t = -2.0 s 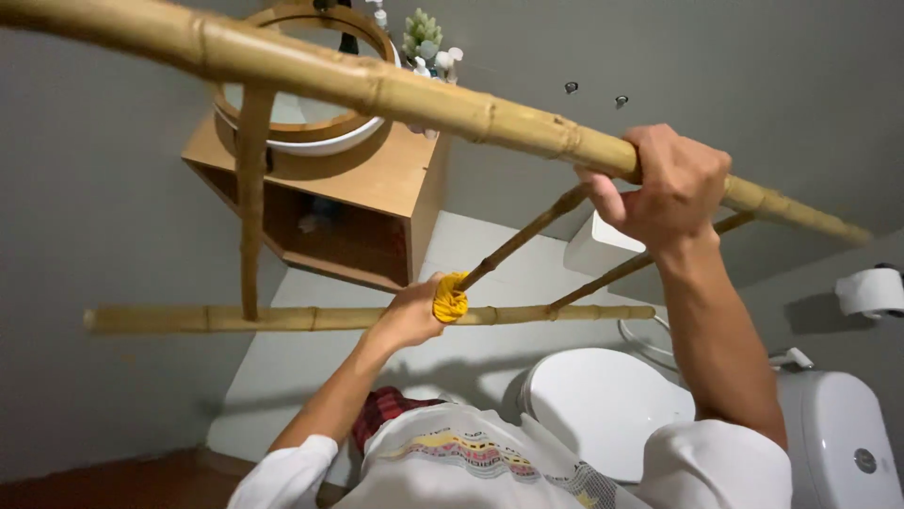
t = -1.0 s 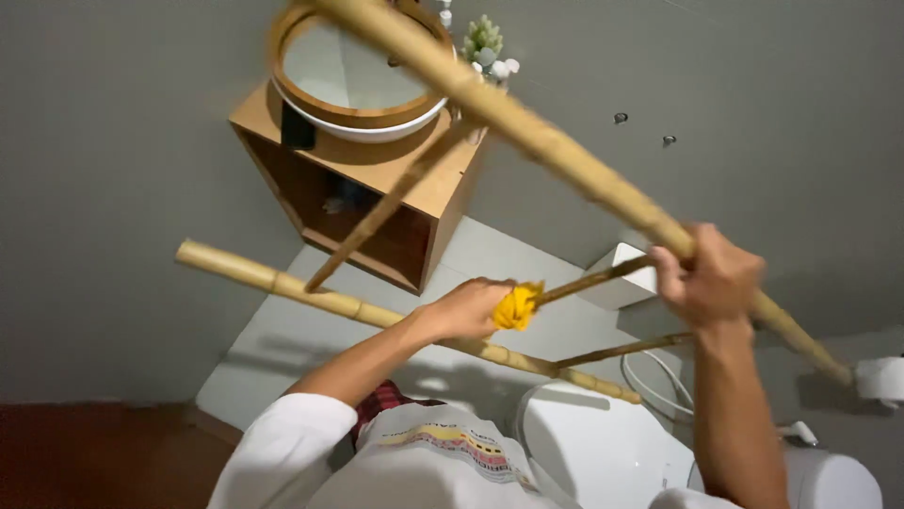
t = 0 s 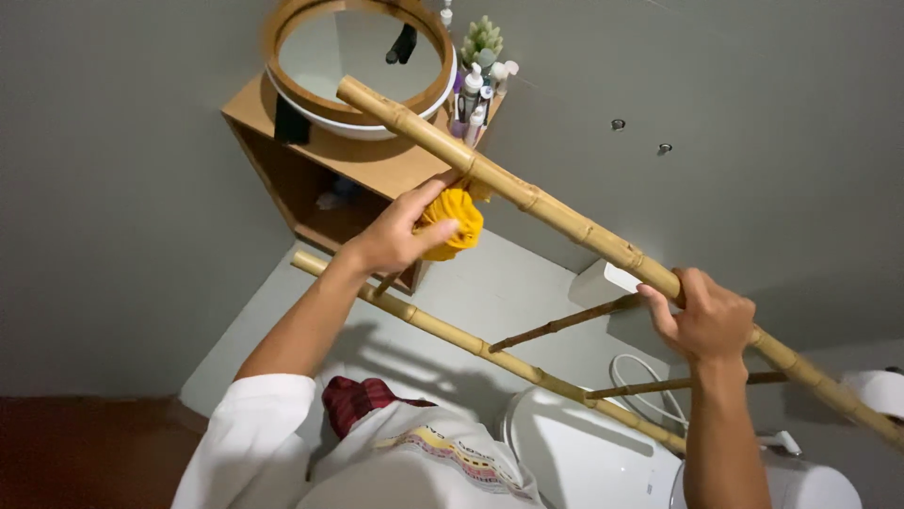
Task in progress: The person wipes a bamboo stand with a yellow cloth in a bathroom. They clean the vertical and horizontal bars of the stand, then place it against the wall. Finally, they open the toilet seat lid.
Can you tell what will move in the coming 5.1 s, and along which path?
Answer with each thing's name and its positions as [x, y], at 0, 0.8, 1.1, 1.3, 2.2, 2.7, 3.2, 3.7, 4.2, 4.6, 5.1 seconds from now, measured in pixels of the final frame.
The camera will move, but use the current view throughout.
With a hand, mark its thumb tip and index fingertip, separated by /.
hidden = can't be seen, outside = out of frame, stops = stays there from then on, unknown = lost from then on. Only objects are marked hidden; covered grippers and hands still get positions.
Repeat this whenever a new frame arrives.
bamboo ladder stand: [562, 324] [595, 329] [602, 333] [596, 333] [525, 342] [544, 352] [591, 330] [598, 340] [655, 247] [746, 218] [592, 248]
yellow cloth: [452, 223] [414, 239] [417, 237] [414, 217] [432, 234] [451, 260] [320, 189] [350, 206] [449, 280] [398, 262] [313, 229]
left hand: [451, 223]/[472, 180] [431, 250]/[428, 230] [433, 241]/[421, 222] [438, 228]/[430, 203] [458, 239]/[454, 213] [463, 261]/[455, 250] [268, 178]/[285, 160] [356, 212]/[377, 173] [477, 290]/[466, 256] [415, 277]/[406, 255] [342, 240]/[319, 217]
right hand: [640, 283]/[675, 291] [726, 323]/[743, 328] [738, 330]/[761, 342] [748, 339]/[769, 354] [618, 317]/[639, 324] [625, 332]/[652, 345] [728, 348]/[739, 364] [772, 312]/[766, 332] outside/[872, 332] [881, 348]/[835, 332] [700, 313]/[703, 322]

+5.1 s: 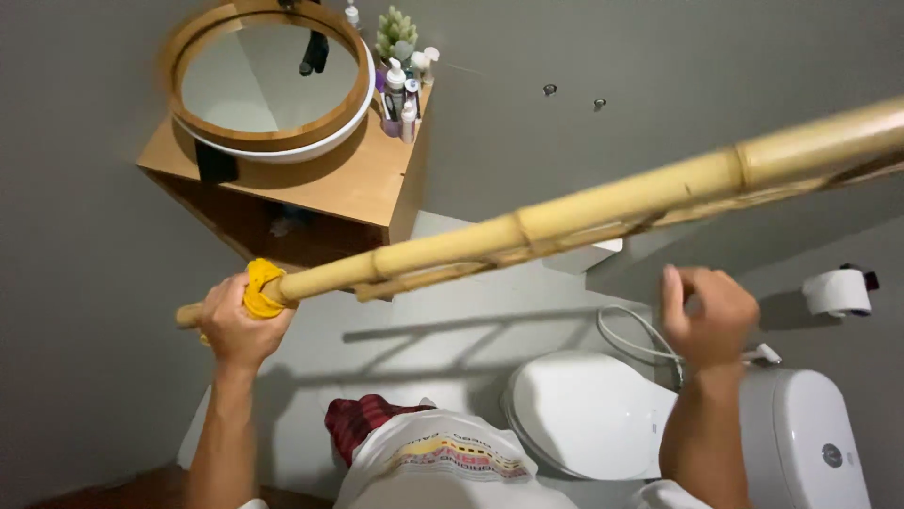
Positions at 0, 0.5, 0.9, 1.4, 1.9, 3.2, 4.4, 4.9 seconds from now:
bamboo ladder stand: [551, 238] [596, 284] [583, 277] [538, 285] [499, 284] [483, 234] [511, 218] [484, 239]
yellow cloth: [260, 288] [321, 300] [164, 267] [243, 244] [369, 268] [266, 349] [350, 286] [396, 291]
left hand: [295, 291]/[264, 275] [342, 315]/[327, 285] [214, 279]/[177, 261] [227, 246]/[213, 204] [396, 270]/[377, 251] [266, 336]/[256, 337] [354, 278]/[341, 263] [415, 285]/[402, 272]
right hand: [666, 283]/[672, 290] [534, 266]/[540, 264] [605, 268]/[625, 263] [653, 261]/[656, 268] [651, 242]/[649, 251] [621, 270]/[620, 276] [509, 308]/[490, 314] [492, 330]/[477, 350]

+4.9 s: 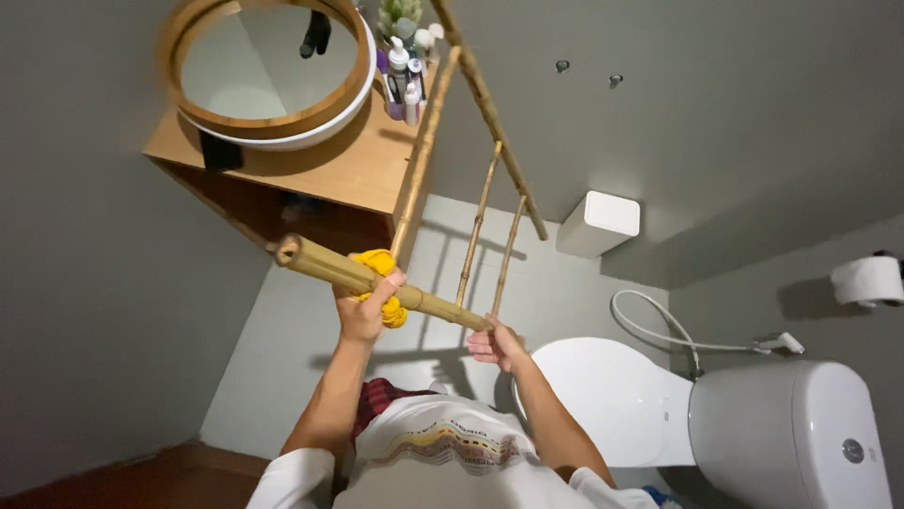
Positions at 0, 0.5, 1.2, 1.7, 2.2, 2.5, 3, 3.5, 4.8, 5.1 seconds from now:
bamboo ladder stand: [477, 223] [507, 253] [554, 101] [568, 27] [538, 10] [526, 12] outside [450, 31] stops
yellow cloth: [379, 283] [436, 304] [372, 282] [341, 312] [367, 256] [369, 253] [381, 271] [396, 292] [368, 226] [409, 270]
left hand: [398, 277]/[384, 264] [452, 309]/[450, 296] [384, 287]/[382, 288] [358, 287]/[362, 283] [373, 235]/[376, 234] [375, 232]/[375, 232] [384, 257]/[380, 244] [399, 272]/[398, 261] [375, 202]/[382, 210] [421, 260]/[424, 265]
right hand: [490, 314]/[474, 334] [532, 229]/[501, 233] [543, 195]/[534, 200] [567, 139]/[551, 143] [550, 109]/[546, 109] [551, 103]/[545, 103] [569, 71]/[560, 74] [547, 135]/[536, 149] [412, 234]/[400, 252] [435, 257]/[409, 252]

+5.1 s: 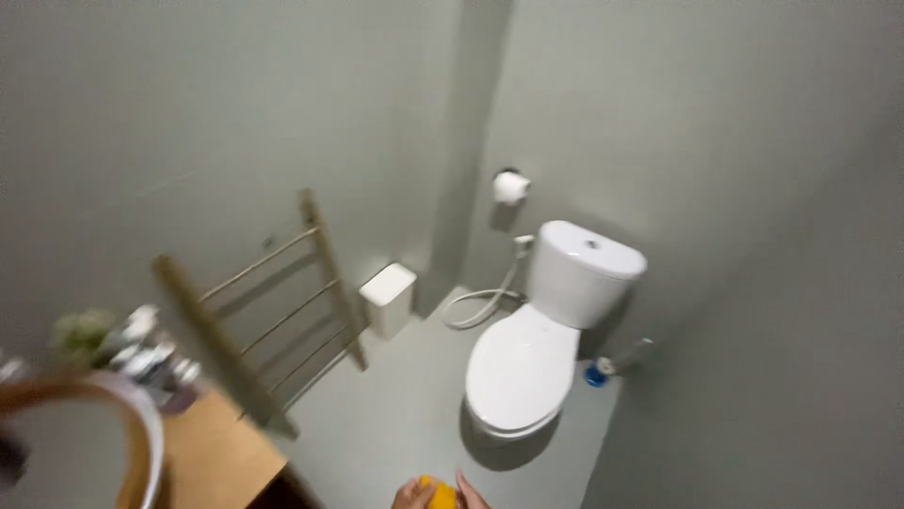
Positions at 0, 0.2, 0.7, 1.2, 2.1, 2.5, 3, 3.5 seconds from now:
yellow cloth: [439, 493] [436, 503] outside [406, 507] outside [311, 455] [265, 473] [272, 471]

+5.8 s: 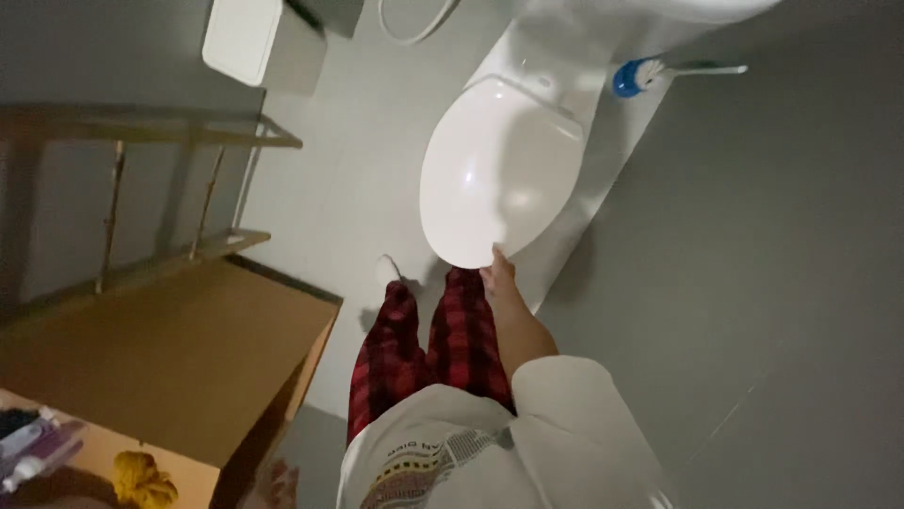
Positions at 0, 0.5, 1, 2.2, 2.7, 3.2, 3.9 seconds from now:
white toilet lid: [499, 173] [494, 191] [514, 163] [365, 65] stops
white toilet seat ring: hidden hidden [468, 233] [468, 233] [487, 140] [469, 155] [488, 157]
right hand: [494, 246]/[489, 250] [507, 266]/[498, 283] [601, 186]/[588, 197] [495, 236]/[490, 238] [462, 227]/[462, 222] [465, 241]/[456, 247] [596, 169]/[577, 201]

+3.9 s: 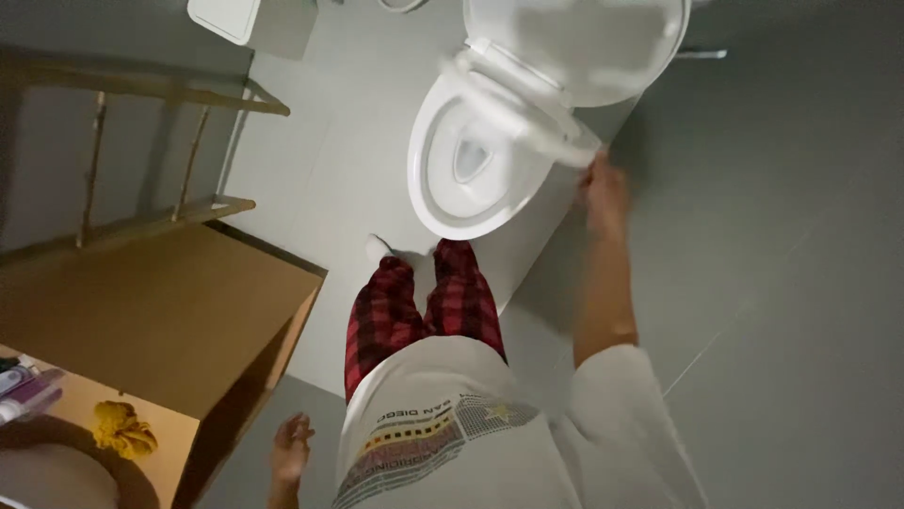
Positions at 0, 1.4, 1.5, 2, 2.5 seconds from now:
yellow cloth: [124, 428] [5, 378] [68, 339] [267, 302] [169, 409]
white toilet seat ring: [520, 110] [472, 6] stops
left hand: [305, 417]/[303, 412] [179, 292]/[160, 292] [198, 277]/[214, 268] [310, 285]/[258, 260] [247, 333]/[231, 317]
right hand: [603, 148]/[585, 179] [516, 147]/[516, 159] [477, 143]/[479, 152] [311, 224]/[320, 229] [283, 274]/[312, 274]

